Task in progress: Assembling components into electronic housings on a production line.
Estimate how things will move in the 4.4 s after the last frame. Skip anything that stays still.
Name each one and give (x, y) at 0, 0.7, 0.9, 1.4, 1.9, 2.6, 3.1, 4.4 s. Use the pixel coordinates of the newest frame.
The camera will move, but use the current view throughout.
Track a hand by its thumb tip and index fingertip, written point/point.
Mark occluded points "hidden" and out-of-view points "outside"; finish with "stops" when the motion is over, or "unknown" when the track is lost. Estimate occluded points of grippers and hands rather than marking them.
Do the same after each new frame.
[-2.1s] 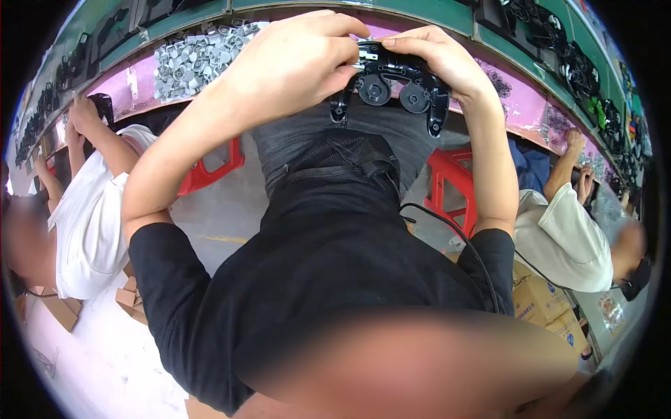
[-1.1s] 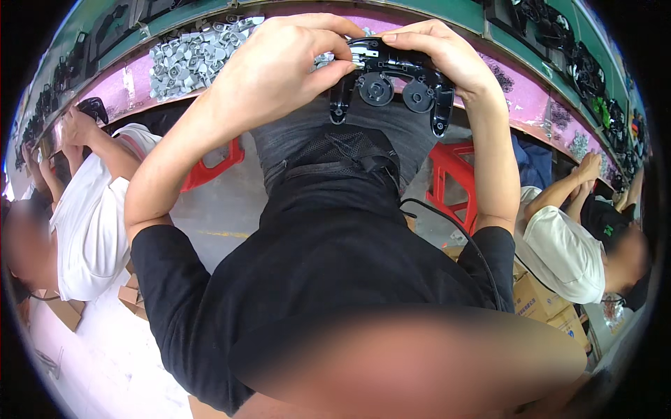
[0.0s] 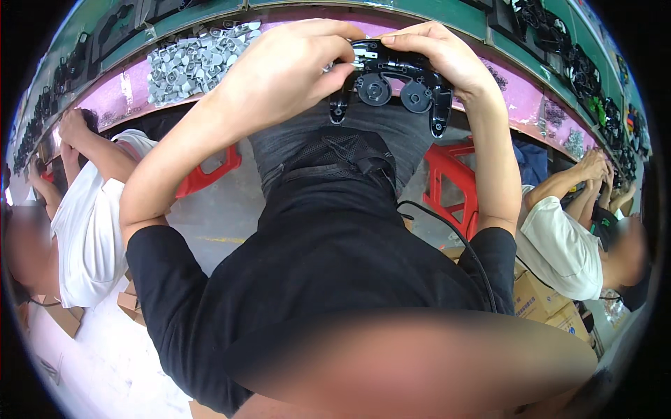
black game controller shell: (392, 80) (405, 72) (478, 5) hidden hidden hidden hidden hidden
left hand: (340, 66)/(342, 55) (344, 53)/(354, 43) (322, 38)/(330, 25) (312, 41)/(312, 34) (322, 48)/(326, 39) (330, 47)/(325, 40) (388, 64)/(392, 58) (427, 61)/(429, 48)
right hand: (391, 43)/(376, 44) (403, 31)/(388, 31) outside outside (467, 46)/(466, 41) (437, 45)/(436, 37) (441, 79)/(446, 76) (436, 60)/(433, 52)

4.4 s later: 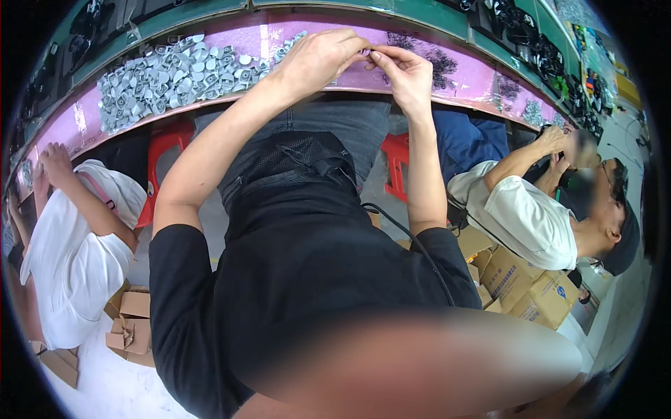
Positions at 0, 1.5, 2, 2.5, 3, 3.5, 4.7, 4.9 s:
small gray plastic insert: hidden hidden hidden hidden hidden (260, 37) (219, 86) (210, 89)
small black coil spring: (368, 52) (409, 57) (386, 60) (363, 53) (355, 55) (337, 51) hidden hidden
left hand: (364, 58)/(366, 44) (356, 67)/(351, 65) (318, 31)/(312, 23) (265, 54)/(268, 47) (267, 49)/(265, 43) (258, 38)/(253, 34) (220, 94)/(219, 77) (212, 99)/(207, 83)
right hand: (374, 55)/(370, 47) (411, 59)/(413, 46) (407, 59)/(402, 52) (381, 50)/(381, 45) (369, 48)/(368, 41) (349, 43)/(346, 30) (230, 39)/(231, 26) (223, 44)/(223, 38)

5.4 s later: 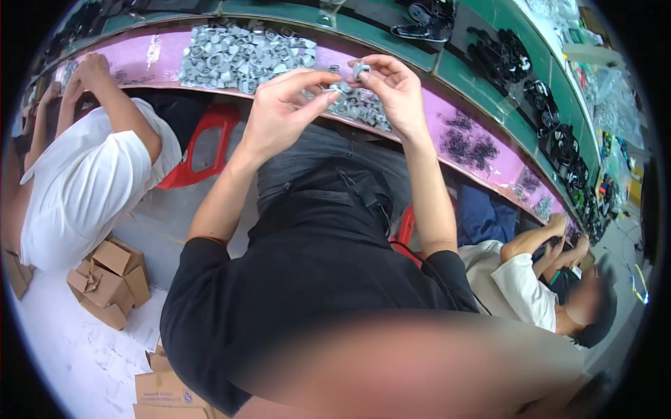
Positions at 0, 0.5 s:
gray plastic trigger button: (361, 71) (397, 78)
small gray plastic insert: (337, 88) (391, 94)
left hand: (333, 94)/(335, 77) (388, 105)/(398, 87)
right hand: (363, 73)/(358, 61) (413, 80)/(404, 61)

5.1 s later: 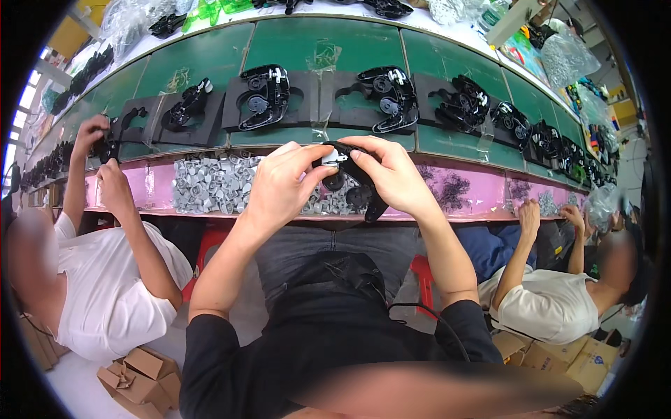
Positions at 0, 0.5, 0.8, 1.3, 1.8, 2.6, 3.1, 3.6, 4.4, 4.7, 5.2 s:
black game controller shell: (353, 180) (348, 186) (352, 193) (353, 197) (349, 188) (322, 84) stops
gray plastic trigger button: (332, 158) (331, 159) (332, 166) (332, 171) (328, 164) (312, 96) (312, 96) (312, 96) (312, 96) hidden hidden
small black coil spring: hidden hidden hidden hidden hidden hidden hidden hidden (358, 166) (365, 167) (376, 169)
left hand: (329, 171)/(328, 148) (322, 164)/(321, 141) (320, 175)/(328, 156) (314, 186)/(315, 178) (291, 161)/(296, 153) (301, 122)/(304, 114) (287, 189)/(283, 185) (280, 179)/(276, 176) (280, 175)/(279, 164) (346, 185)/(345, 172) (350, 181)/(347, 166)
right hand: (353, 153)/(342, 142) (347, 154)/(336, 151) (344, 155)/(333, 153) (343, 162)/(328, 160) (342, 155)/(324, 151) (402, 157)/(394, 148) (372, 176)/(372, 169) (376, 181)/(376, 175) (360, 159)/(359, 159) (360, 161)/(361, 161) (383, 167)/(381, 164)

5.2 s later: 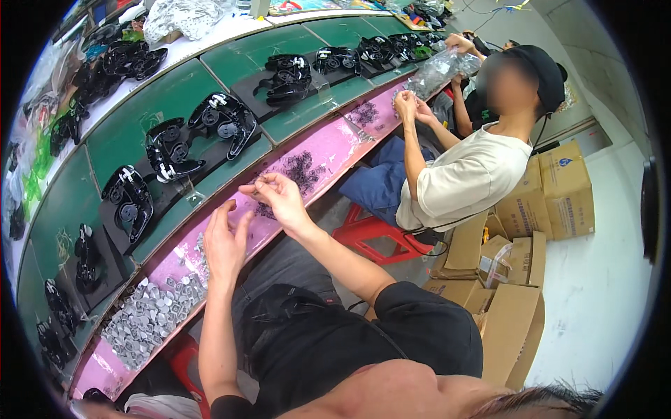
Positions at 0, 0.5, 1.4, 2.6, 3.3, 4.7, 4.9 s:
small gray plastic insert: hidden hidden hidden (189, 270) (194, 325) (157, 308) (155, 308)
small black coil spring: (255, 188) (253, 186) (228, 216) (190, 260) hidden hidden hidden
left hand: (244, 213)/(232, 204) (241, 231)/(244, 234) (181, 267)/(175, 260) (192, 278)/(183, 270) (196, 330)/(190, 320) (160, 315)/(151, 308) (158, 317)/(149, 312)
right hand: (258, 181)/(255, 180) (256, 184)/(253, 182) (230, 210)/(223, 198) (185, 254)/(179, 244) (177, 297)/(170, 289) (152, 278)/(142, 285) (154, 286)/(143, 287)

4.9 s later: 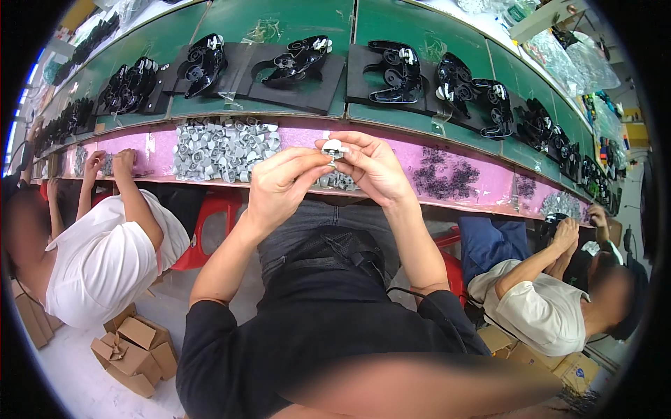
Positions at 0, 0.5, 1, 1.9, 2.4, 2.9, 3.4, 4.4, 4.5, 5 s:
black game controller shell: hidden hidden outside outside (315, 155) (308, 178) (303, 188) (289, 186) (287, 187) (284, 179)
gray plastic trigger button: (333, 147) (329, 146) (307, 114) (292, 139) (289, 145) (305, 144) (297, 155) (290, 155) stops
left hand: (325, 168)/(324, 158) (322, 158)/(320, 129) (305, 130)/(308, 103) (288, 151)/(286, 125) (286, 158)/(283, 134) (298, 153)/(297, 135) (292, 162)/(295, 143) (278, 166)/(276, 158) (277, 167)/(274, 159) (252, 148)/(265, 140)
right hand: (347, 145)/(328, 135) (343, 144)/(330, 134) (362, 20)/(358, 30) outside (333, 120)/(327, 115) (321, 138)/(315, 129) (314, 143)/(305, 142) (300, 143)/(294, 145) (299, 143)/(294, 146) (302, 138)/(293, 139)

